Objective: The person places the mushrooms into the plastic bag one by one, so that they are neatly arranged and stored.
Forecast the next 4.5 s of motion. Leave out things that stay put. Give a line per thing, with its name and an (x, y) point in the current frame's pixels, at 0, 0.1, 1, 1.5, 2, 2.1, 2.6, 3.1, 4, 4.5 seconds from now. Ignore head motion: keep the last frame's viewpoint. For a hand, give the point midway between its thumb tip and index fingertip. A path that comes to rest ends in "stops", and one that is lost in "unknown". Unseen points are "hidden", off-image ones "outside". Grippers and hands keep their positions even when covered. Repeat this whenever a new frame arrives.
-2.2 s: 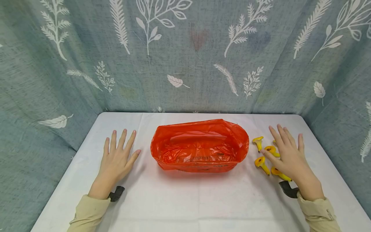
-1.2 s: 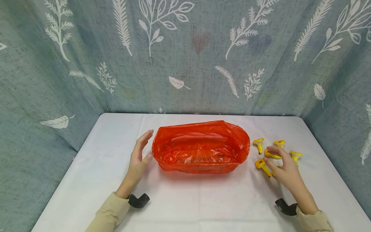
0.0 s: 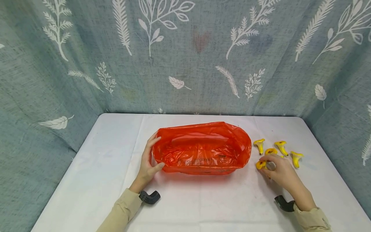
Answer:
yellow chanterelle mushroom: (263, 167) (262, 167) (261, 165) (262, 160) (262, 152) (262, 151) (260, 144) (251, 137) (228, 134) (213, 134)
right hand: (253, 165) (253, 165) (252, 163) (252, 157) (253, 150) (253, 148) (252, 142) (244, 135) (220, 132) (205, 132)

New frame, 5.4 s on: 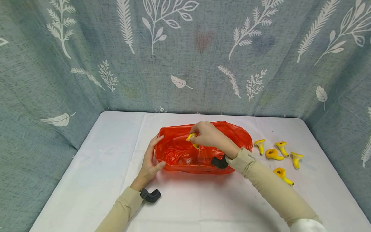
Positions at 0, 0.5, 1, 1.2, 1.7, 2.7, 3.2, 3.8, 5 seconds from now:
yellow chanterelle mushroom: (192, 139) (188, 143) (183, 145) (183, 144) stops
right hand: (183, 140) (179, 145) (176, 145) (176, 143) (176, 141) (177, 141) (178, 138) (191, 133) (259, 123)

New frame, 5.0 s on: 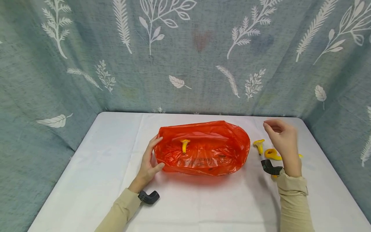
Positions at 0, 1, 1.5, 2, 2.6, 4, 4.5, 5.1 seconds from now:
yellow chanterelle mushroom: (259, 146) (259, 146) (260, 145) (260, 143) (261, 138) (255, 129) (249, 131) (240, 133)
right hand: (257, 123) (248, 142) (248, 142) (249, 141) (251, 135) (247, 125) (239, 127) (230, 130)

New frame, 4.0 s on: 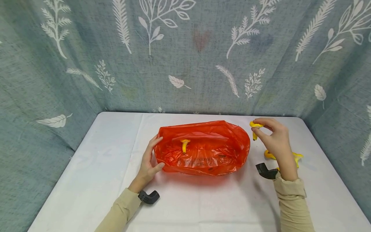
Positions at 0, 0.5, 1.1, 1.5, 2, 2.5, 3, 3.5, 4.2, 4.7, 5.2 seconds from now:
yellow chanterelle mushroom: (255, 129) (249, 130) (239, 132) (237, 133) (231, 130) (220, 127) (212, 131) (205, 136) (200, 143) (198, 143) (198, 146)
right hand: (246, 125) (239, 126) (230, 130) (228, 130) (220, 128) (211, 124) (202, 128) (195, 136) (191, 142) stops

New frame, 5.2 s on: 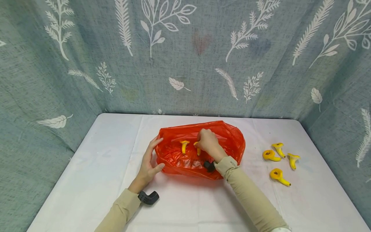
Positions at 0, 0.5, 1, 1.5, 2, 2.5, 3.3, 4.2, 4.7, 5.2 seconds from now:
right hand: (189, 145) (188, 142) (188, 141) (189, 138) (196, 135) (212, 128) (253, 124) (260, 151) (262, 156) (259, 155)

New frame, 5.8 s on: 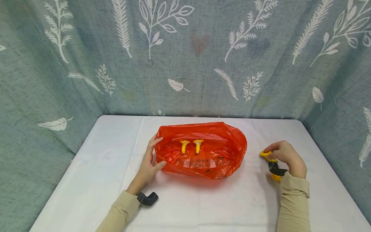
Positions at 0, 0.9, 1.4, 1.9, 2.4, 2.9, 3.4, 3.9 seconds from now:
yellow chanterelle mushroom: (268, 156) (266, 152) (264, 147) (263, 142) (258, 136) (250, 134) (236, 133) (225, 136)
right hand: (259, 155) (256, 150) (254, 144) (254, 139) (249, 133) (242, 132) (229, 130) (218, 133)

